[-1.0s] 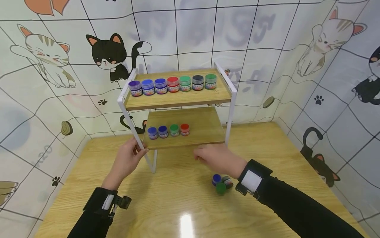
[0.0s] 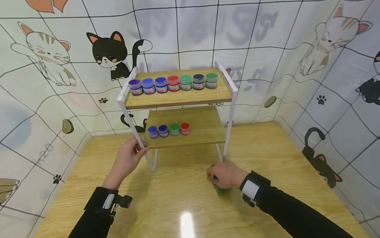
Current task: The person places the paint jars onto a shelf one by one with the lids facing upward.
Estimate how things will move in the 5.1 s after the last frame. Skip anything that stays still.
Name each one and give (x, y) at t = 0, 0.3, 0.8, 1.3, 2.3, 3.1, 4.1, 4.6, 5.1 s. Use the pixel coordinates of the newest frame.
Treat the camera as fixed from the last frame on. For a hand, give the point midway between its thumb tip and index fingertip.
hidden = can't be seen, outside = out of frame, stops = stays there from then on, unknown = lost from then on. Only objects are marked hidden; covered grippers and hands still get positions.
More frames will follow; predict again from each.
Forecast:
small blue paint jar: (216, 178) (213, 178) (213, 178) (210, 178) (208, 174) (207, 168) (204, 153) (199, 142) (197, 132)
right hand: (213, 179) (211, 179) (212, 180) (209, 179) (207, 174) (206, 168) (203, 154) (199, 142) (199, 132)

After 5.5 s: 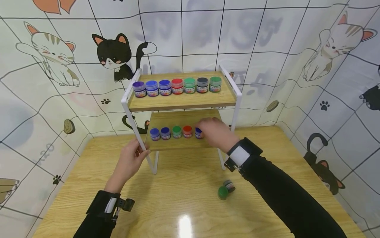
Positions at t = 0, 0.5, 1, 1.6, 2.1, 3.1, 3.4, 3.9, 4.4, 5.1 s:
small green paint jar: (223, 192) (223, 192) (223, 192) (223, 192) (223, 192) (223, 192) (223, 194) (223, 193) (218, 191) (215, 189)
right hand: (201, 133) (199, 132) (200, 132) (203, 130) (204, 149) (218, 195) (221, 199) (223, 198) (217, 195) (215, 190)

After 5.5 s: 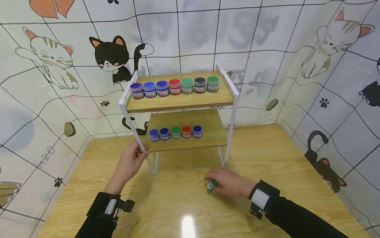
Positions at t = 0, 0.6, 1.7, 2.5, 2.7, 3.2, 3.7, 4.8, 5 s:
small green paint jar: (212, 185) (211, 186) (212, 183) (210, 166) (210, 163) (207, 151) (206, 137) (207, 134) (206, 134)
right hand: (211, 188) (210, 189) (212, 184) (210, 168) (209, 166) (206, 152) (206, 139) (212, 128) (212, 128)

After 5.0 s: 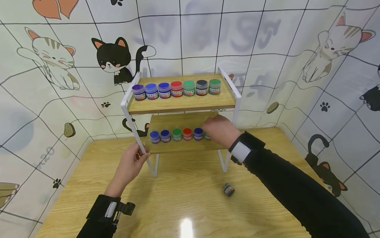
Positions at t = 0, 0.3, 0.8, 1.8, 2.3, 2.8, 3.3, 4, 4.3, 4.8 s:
right hand: (214, 131) (214, 131) (209, 126) (213, 166) (229, 180) (228, 185) (225, 191) (225, 193) (224, 192) (222, 190)

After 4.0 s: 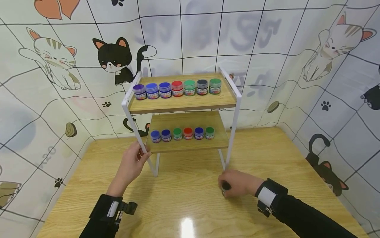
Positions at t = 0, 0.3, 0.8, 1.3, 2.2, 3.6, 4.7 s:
small black paint jar: (226, 188) (224, 188) (222, 188) (222, 189) (212, 174) (206, 129) hidden
right hand: (225, 192) (224, 191) (223, 190) (223, 190) (212, 176) (209, 130) unknown

